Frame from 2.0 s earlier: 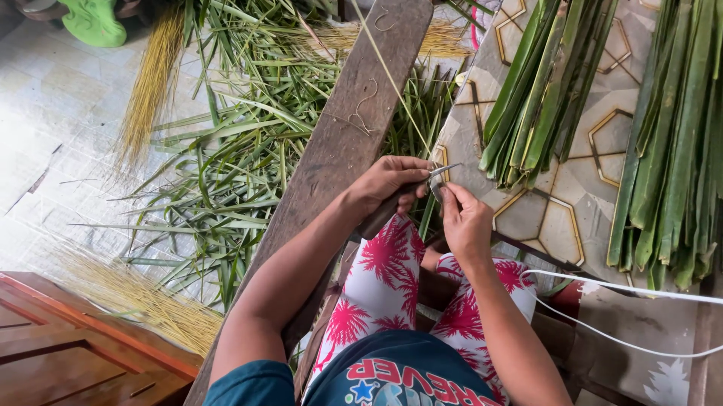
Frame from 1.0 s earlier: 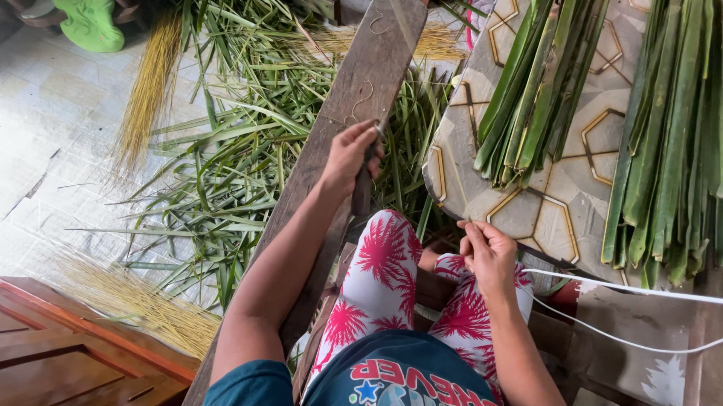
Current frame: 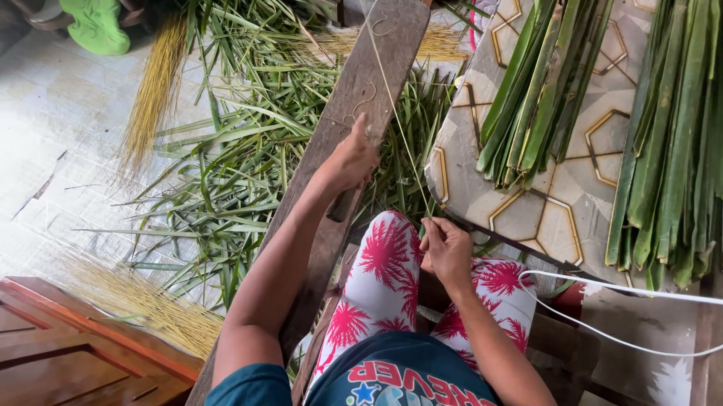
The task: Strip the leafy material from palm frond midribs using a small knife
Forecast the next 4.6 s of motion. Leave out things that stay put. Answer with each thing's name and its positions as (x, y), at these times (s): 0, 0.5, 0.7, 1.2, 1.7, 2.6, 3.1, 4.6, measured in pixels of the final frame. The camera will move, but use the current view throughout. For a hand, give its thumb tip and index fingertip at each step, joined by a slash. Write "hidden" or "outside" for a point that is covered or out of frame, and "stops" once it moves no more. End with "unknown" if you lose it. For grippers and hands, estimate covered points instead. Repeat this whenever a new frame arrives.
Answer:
small knife with dark handle: (352, 186) (366, 179) (372, 176) (386, 168) (407, 200) (404, 190) (456, 181) (409, 164)
thin pale palm midrib: (394, 104) (415, 100) (414, 104) (444, 98) (440, 103) (589, 141) (588, 187) hidden
left hand: (379, 148)/(364, 117) (379, 169)/(371, 169) (379, 167)/(379, 162) (413, 175)/(411, 176) (436, 200)/(433, 197) (426, 189)/(434, 184) (479, 185)/(485, 185) (416, 136)/(423, 138)
right hand: (429, 222)/(421, 220) (429, 225)/(420, 222) (428, 227)/(419, 223) (441, 212)/(433, 210) (436, 212)/(426, 212) (705, 285)/(683, 293) (654, 183)/(647, 169) outside/(678, 404)

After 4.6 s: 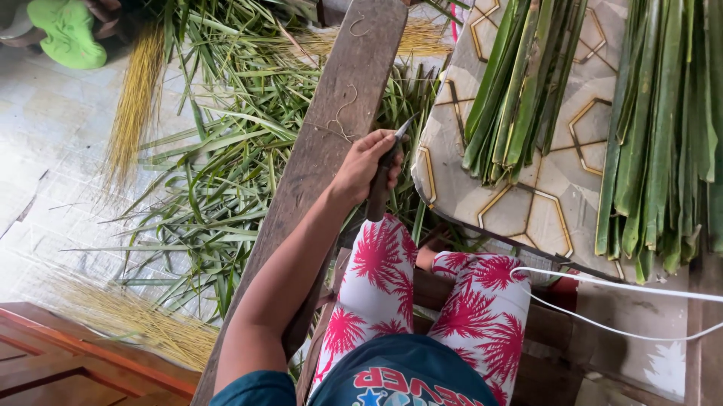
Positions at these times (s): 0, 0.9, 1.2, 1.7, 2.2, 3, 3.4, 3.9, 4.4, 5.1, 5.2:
small knife with dark handle: (386, 164) (378, 192) (378, 187) (375, 186) (373, 187) (345, 166) (325, 162) (375, 193) (347, 172) (361, 182) (375, 191)
thin pale palm midrib: hidden (441, 263) (441, 264) (442, 263) (440, 261) (415, 226) (407, 226) (433, 237) (410, 224) (433, 227) (431, 221)
left hand: (390, 135)/(398, 137) (390, 173)/(401, 160) (389, 170)/(399, 160) (387, 170)/(396, 161) (387, 168)/(395, 158) (357, 145)/(362, 136) (331, 132)/(335, 121) (391, 176)/(401, 165) (363, 151)/(369, 140) (377, 163)/(385, 150) (391, 174)/(400, 162)
right hand: (672, 392)/(662, 380) (425, 192)/(417, 189) (422, 197)/(415, 194) (418, 194)/(414, 192) (415, 195)/(410, 192) (409, 213)/(402, 210) (411, 227)/(403, 225) (423, 189)/(414, 188) (411, 213)/(401, 212) (429, 195)/(421, 192) (427, 191)/(420, 188)

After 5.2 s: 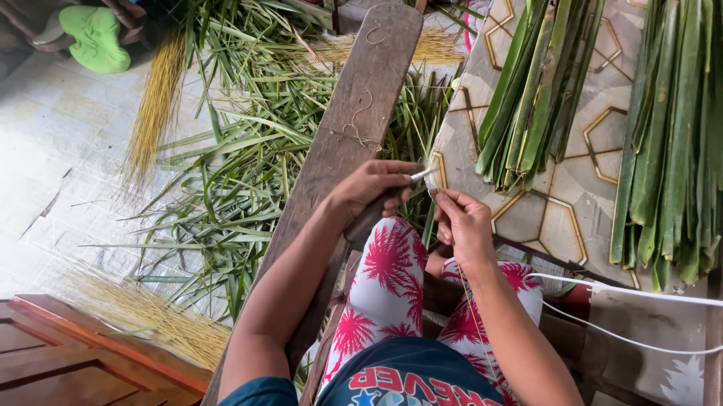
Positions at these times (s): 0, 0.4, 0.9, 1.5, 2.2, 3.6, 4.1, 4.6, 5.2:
small knife with dark handle: (390, 194) (385, 188) (360, 172) (391, 206) (346, 174) (357, 171) (386, 199) (358, 177) (380, 189)
thin pale palm midrib: (445, 226) (433, 204) (426, 216) (438, 207) (426, 223) (429, 222) (431, 201) (429, 211) (430, 207)
left hand: (406, 177)/(416, 165) (404, 172)/(412, 165) (374, 148)/(381, 141) (412, 185)/(422, 177) (361, 140)/(367, 132) (371, 150)/(377, 143) (403, 181)/(412, 175) (376, 150)/(385, 143) (399, 172)/(409, 166)
right hand: (442, 195)/(435, 192) (433, 206)/(427, 201) (432, 226)/(426, 221) (445, 201)/(434, 199) (434, 225)/(422, 222) (437, 234)/(426, 231) (436, 200)/(428, 197) (435, 214)/(424, 214) (435, 209)/(424, 209)

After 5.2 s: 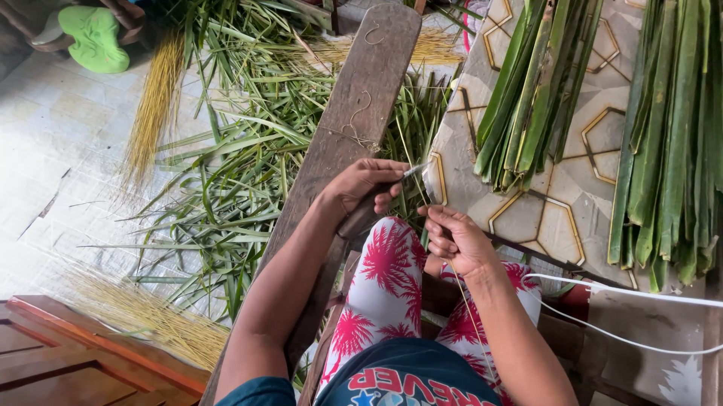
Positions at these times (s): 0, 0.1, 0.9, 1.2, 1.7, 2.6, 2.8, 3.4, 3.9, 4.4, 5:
small knife with dark handle: (380, 189) (372, 186) (358, 189) (348, 181) (378, 200) (314, 182) (177, 186) (150, 342) (156, 362) (210, 243) (403, 172)
thin pale palm midrib: (429, 208) (427, 215) (416, 221) (420, 215) (418, 211) (396, 202) (340, 167) hidden hidden hidden hidden
left hand: (399, 173)/(408, 167) (391, 166)/(399, 159) (380, 175)/(374, 141) (372, 177)/(370, 158) (411, 203)/(415, 198) (344, 173)/(348, 174) (221, 153)/(215, 155) (157, 338)/(162, 341) (155, 352)/(163, 352) (223, 209)/(229, 216) (421, 151)/(431, 154)
right hand: (434, 209)/(423, 209) (433, 217)/(421, 217) (425, 226)/(418, 225) (426, 226)/(420, 225) (424, 222)/(421, 219) (427, 238)/(425, 235) (438, 252)/(436, 249) (423, 273)/(421, 275) (423, 305)/(417, 302) (563, 373)/(545, 369) (645, 160)/(650, 157)

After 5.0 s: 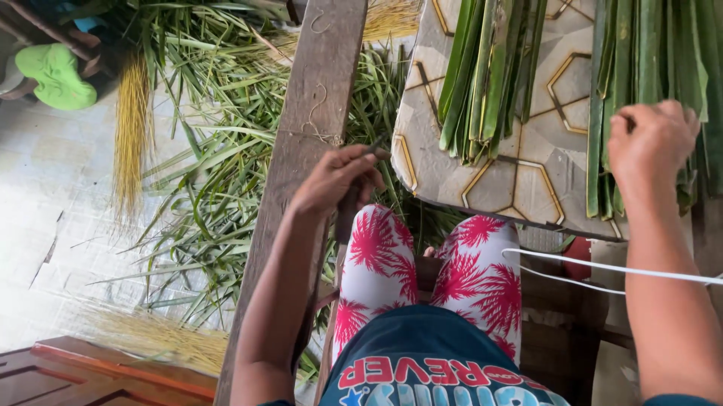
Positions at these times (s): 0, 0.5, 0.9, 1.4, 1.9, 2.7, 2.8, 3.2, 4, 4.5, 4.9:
small knife with dark handle: (356, 183) (366, 200) (366, 199) (365, 201) (366, 202) (365, 202) (366, 202) (366, 202) (392, 195) (409, 194) (413, 186)
long green palm leaflet: hidden (646, 25) (636, 34) (632, 59) (651, 59) (633, 74) (633, 78) (639, 80) (377, 89) (373, 104) (362, 125)
left hand: (369, 159)/(382, 159) (381, 182)/(391, 184) (379, 179)/(390, 181) (377, 180)/(389, 182) (378, 180)/(389, 183) (378, 180)/(389, 184) (378, 181)/(390, 184) (379, 181)/(392, 185) (419, 177)/(424, 182) (428, 168)/(433, 180) (430, 161)/(433, 171)
right hand: (619, 118)/(624, 115) (601, 87)/(618, 94) (634, 96)/(636, 101) (645, 143)/(640, 140) (673, 164)/(669, 151) (635, 187)/(636, 185) (633, 191)/(639, 188) (646, 193)/(645, 188) (534, 172)/(523, 167) (511, 170)/(504, 172) (497, 168)/(483, 173)

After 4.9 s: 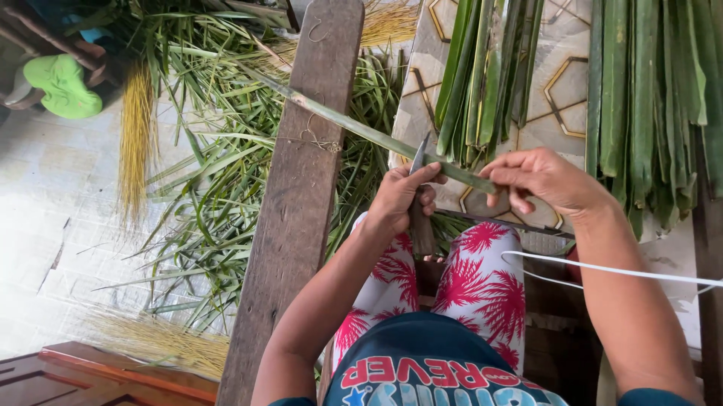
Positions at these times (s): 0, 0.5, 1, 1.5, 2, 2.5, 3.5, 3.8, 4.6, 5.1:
small knife with dark handle: (416, 192) (381, 199) (367, 219) (360, 226) (369, 243) (377, 247) (377, 247) (374, 244) (378, 248) (370, 243)
long green palm leaflet: (364, 131) (331, 128) (335, 133) (334, 134) (371, 86) (376, 86) (366, 90) (355, 96) stops
left hand: (432, 166)/(436, 176) (393, 173)/(395, 181) (381, 190)/(379, 200) (370, 194)/(376, 200) (371, 214)/(377, 206) (381, 222)/(385, 198) (382, 221)/(388, 204) (382, 220)/(389, 203) (387, 225)/(395, 207) (379, 217)/(387, 204)
right hand: (500, 173)/(486, 178) (718, 347)/(688, 353) (418, 186)/(399, 190) (367, 163)/(361, 178) (378, 113)/(378, 120) (381, 106)/(382, 115) (376, 120)/(378, 127) (368, 126)/(367, 134) (368, 124)/(369, 129) (370, 132)/(368, 137)

